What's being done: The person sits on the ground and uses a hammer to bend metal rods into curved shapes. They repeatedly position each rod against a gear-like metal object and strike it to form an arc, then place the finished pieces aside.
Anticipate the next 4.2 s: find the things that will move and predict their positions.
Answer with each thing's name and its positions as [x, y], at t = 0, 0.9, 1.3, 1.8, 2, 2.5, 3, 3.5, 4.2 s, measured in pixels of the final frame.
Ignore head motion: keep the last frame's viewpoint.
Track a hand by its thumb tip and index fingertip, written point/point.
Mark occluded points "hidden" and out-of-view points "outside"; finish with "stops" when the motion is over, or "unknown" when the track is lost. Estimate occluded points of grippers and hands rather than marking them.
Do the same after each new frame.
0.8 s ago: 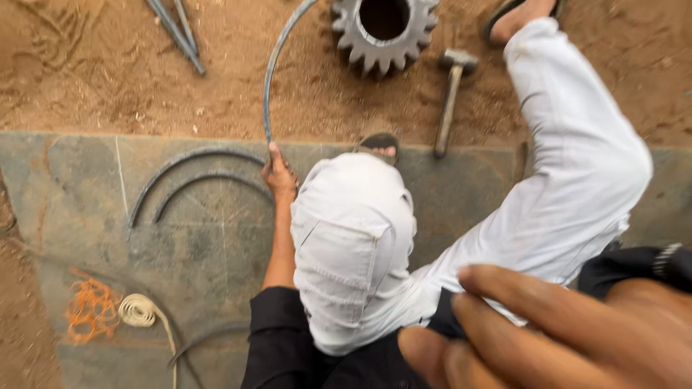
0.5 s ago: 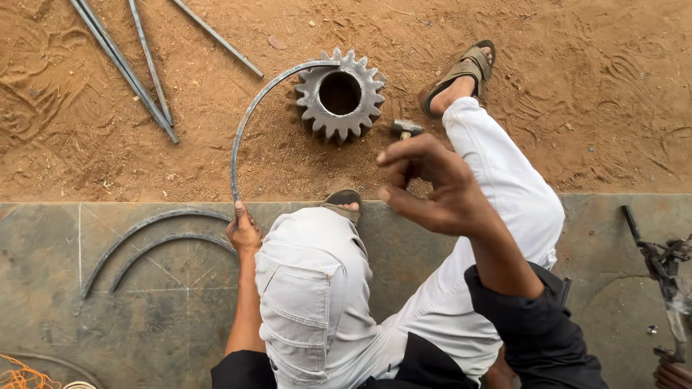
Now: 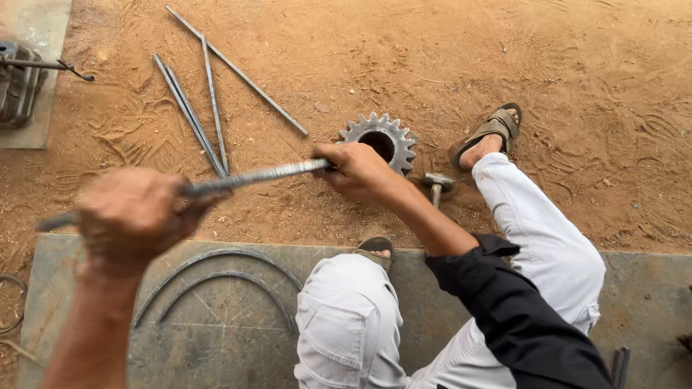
curved metal rod: [216, 186] [387, 126] [400, 127] [397, 126] [401, 128] [394, 168] [398, 184] [381, 200] [388, 227]
hammer with wooden handle: [436, 192] [436, 192] [430, 198] [429, 196] [428, 195] [429, 191] [442, 131] [464, 126] [399, 162]
left hand: [220, 194]/[168, 196] [387, 194]/[386, 211] [396, 190]/[390, 212] [395, 188]/[388, 210] [397, 190]/[389, 213] [366, 205]/[358, 220] [359, 234]/[342, 241] [346, 258]/[333, 264] [349, 280]/[331, 287]
right hand: [315, 171]/[311, 156] [411, 140]/[418, 142] [420, 231]/[447, 221] [421, 228]/[431, 230] [423, 227]/[429, 229] [434, 210]/[424, 229] [441, 194]/[439, 201] [430, 191]/[434, 189] [403, 201]/[418, 205]

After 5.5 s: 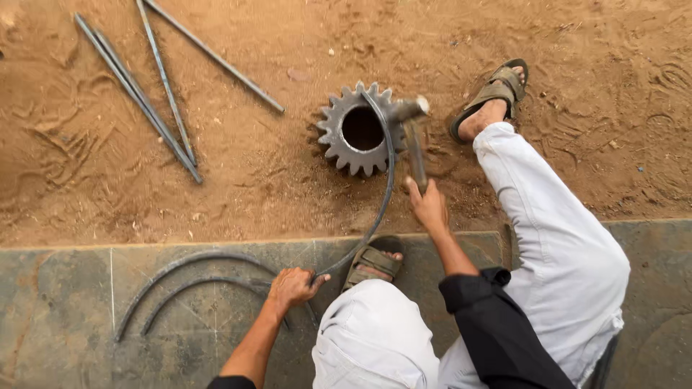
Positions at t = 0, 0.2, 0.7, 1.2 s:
curved metal rod: [378, 219] [382, 194] [382, 106] [381, 110]
hammer with wooden handle: [413, 140] [427, 149] [405, 167] [403, 169]
left hand: [329, 276]/[310, 282] [344, 239]/[328, 251] [383, 164]/[381, 190] [382, 163]/[381, 188]
right hand: [408, 180]/[421, 188] [418, 188]/[426, 200] [399, 205]/[408, 216] [396, 208]/[406, 217]

